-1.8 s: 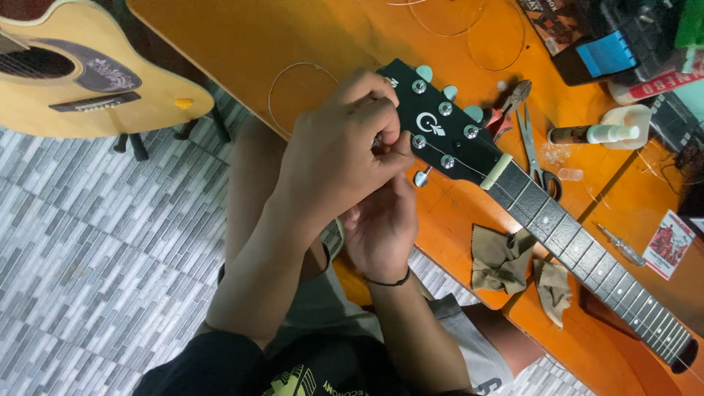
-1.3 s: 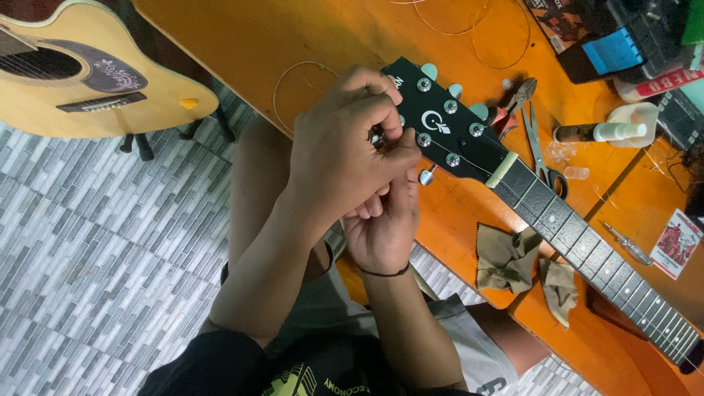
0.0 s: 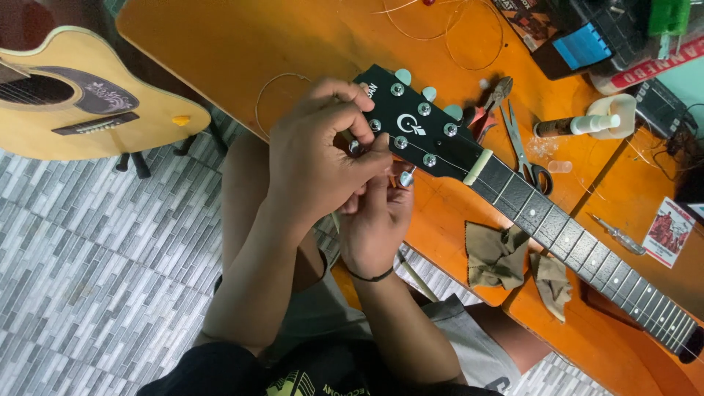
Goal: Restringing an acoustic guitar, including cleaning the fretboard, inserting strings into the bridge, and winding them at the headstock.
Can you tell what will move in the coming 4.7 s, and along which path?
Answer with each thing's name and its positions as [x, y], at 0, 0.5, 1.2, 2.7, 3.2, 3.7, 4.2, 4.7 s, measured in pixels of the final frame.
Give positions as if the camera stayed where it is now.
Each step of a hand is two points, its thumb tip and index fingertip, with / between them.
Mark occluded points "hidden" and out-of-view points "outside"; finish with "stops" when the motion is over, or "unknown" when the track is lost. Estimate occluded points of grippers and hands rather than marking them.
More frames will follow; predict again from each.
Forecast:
left hand: [383, 138]/[361, 150] [383, 139]/[362, 149] [382, 142]/[363, 154] [386, 152]/[359, 167] [385, 148]/[362, 163] [386, 149]/[364, 163] [386, 151]/[364, 165] [385, 151]/[356, 167]
right hand: [379, 166]/[365, 183] [382, 169]/[365, 176] [381, 171]/[369, 186] [382, 167]/[368, 181] [383, 164]/[373, 199] [381, 168]/[370, 188] [384, 171]/[359, 164] [389, 165]/[371, 181]

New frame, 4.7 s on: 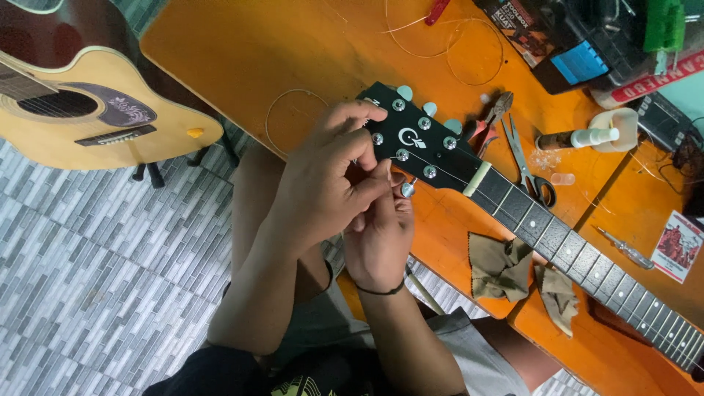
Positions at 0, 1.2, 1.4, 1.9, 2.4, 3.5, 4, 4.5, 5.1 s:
right hand: [389, 176]/[372, 190] [374, 181]/[379, 205] [384, 178]/[386, 186] [392, 177]/[362, 196] [387, 178]/[380, 183] [388, 182]/[363, 189] [387, 177]/[376, 192] [393, 175]/[361, 185] [384, 177]/[375, 178]

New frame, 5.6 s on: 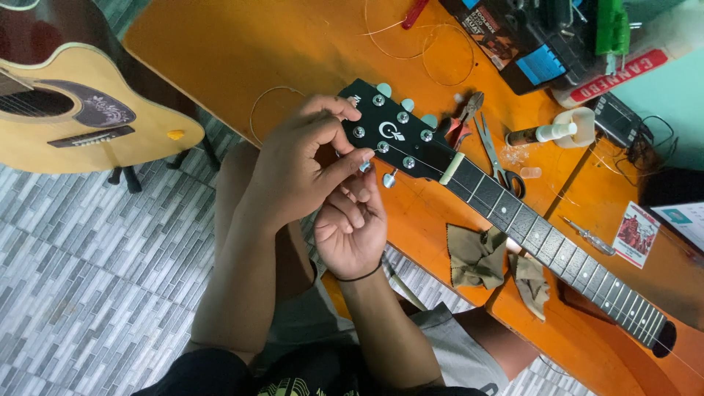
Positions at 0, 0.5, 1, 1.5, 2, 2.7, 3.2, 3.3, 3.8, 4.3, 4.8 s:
small orange guitar with black neck: [521, 223] [520, 223] [516, 225] [514, 227] [512, 232] [548, 260] [540, 240] [545, 240] [536, 227] [523, 196] [513, 192]
left hand: [366, 153]/[343, 160] [366, 154]/[339, 163] [367, 157]/[340, 163] [364, 158]/[340, 163] [367, 157]/[338, 162] [441, 188]/[424, 189] [460, 138]/[454, 129] [462, 114]/[451, 112] [442, 116]/[417, 121] [400, 176]/[412, 93] [396, 175]/[413, 94]
right hand: [369, 174]/[368, 191] [366, 167]/[356, 182] [364, 173]/[369, 182] [362, 178]/[372, 177] [373, 170]/[350, 204] [501, 228]/[522, 234] [502, 231]/[532, 236] [499, 229]/[538, 219] [491, 223]/[529, 215] [522, 150]/[523, 141] [433, 126]/[425, 114]

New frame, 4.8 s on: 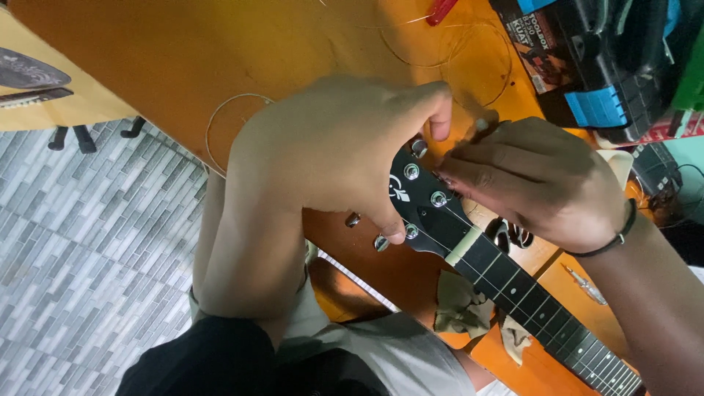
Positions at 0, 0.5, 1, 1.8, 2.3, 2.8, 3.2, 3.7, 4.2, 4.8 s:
small orange guitar with black neck: [541, 311] [549, 319] [545, 320] [549, 322] [545, 321] [551, 329] [550, 331] [542, 333] [543, 334] [539, 348]
thin guitar string: [459, 218] [459, 218] [459, 218] [459, 218] [459, 218] [465, 224] [462, 220] [459, 221] [455, 222] [461, 233]
left hand: [393, 242]/[430, 135] [389, 241]/[428, 142] [394, 242]/[425, 139] [396, 241]/[427, 139] [395, 241]/[426, 138] [394, 241]/[423, 139] [397, 241]/[420, 140] [393, 237]/[419, 139] [394, 241]/[422, 142] [413, 228]/[419, 179]
right hand: [449, 184]/[442, 169] [463, 180]/[438, 171] [475, 180]/[442, 177] [444, 152]/[466, 195] [468, 190]/[464, 193] [469, 213]/[454, 199] [468, 208]/[461, 203] [477, 221]/[478, 228] [467, 221]/[459, 213] [468, 219]/[452, 189]

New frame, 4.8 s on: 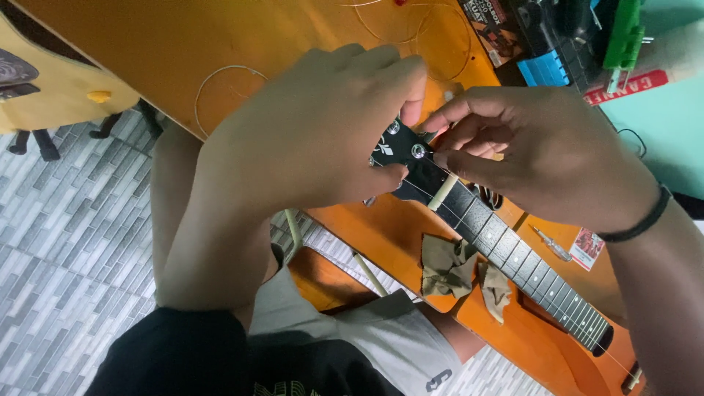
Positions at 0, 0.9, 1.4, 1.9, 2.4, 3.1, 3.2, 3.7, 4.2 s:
thin guitar string: [438, 163] [437, 163] [440, 162] [440, 162] [448, 156] [446, 151] [445, 150] [436, 161] [433, 169]
left hand: [395, 172]/[398, 121] [392, 152]/[393, 110] [404, 158]/[412, 118] [413, 170]/[405, 161] [438, 169]/[418, 157] [411, 155]/[402, 154] [408, 156]/[400, 154] [396, 154]/[394, 158] [424, 173]/[396, 154]
right hand: [443, 160]/[427, 136] [449, 164]/[432, 140] [445, 156]/[444, 132] [451, 169]/[453, 145] [462, 142]/[450, 146] [455, 150]/[442, 127] [451, 149]/[440, 131] [449, 167]/[441, 157] [433, 182]/[435, 156]

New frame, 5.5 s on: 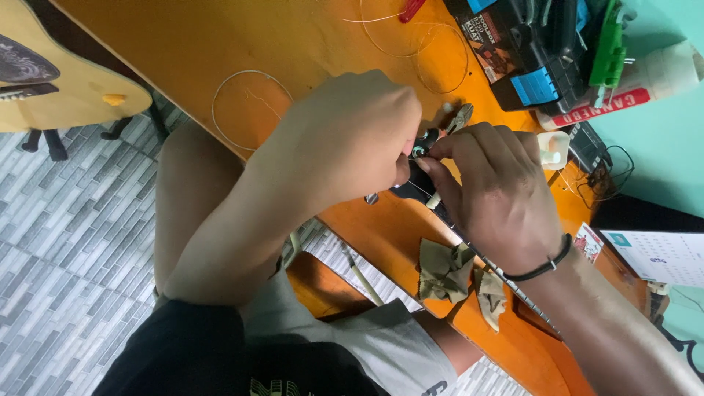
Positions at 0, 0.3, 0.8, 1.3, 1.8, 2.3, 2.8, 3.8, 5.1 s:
thin guitar string: [418, 160] [417, 157] [421, 158] [420, 152] [429, 136] [438, 142] [440, 144] [450, 149] [435, 146]
left hand: [386, 160]/[369, 159] [397, 164]/[370, 150] [391, 159]/[370, 154] [409, 166]/[389, 151] [404, 138]/[412, 127] [412, 142]/[399, 157] [406, 153]/[418, 150] [414, 149]/[422, 152] [399, 140]/[413, 139]
right hand: [424, 162]/[443, 158] [423, 159]/[443, 160] [432, 166]/[441, 155] [420, 159]/[422, 146] [446, 138]/[442, 143] [448, 140]/[446, 147] [446, 153]/[447, 150] [469, 152]/[463, 144] [450, 156]/[444, 137]

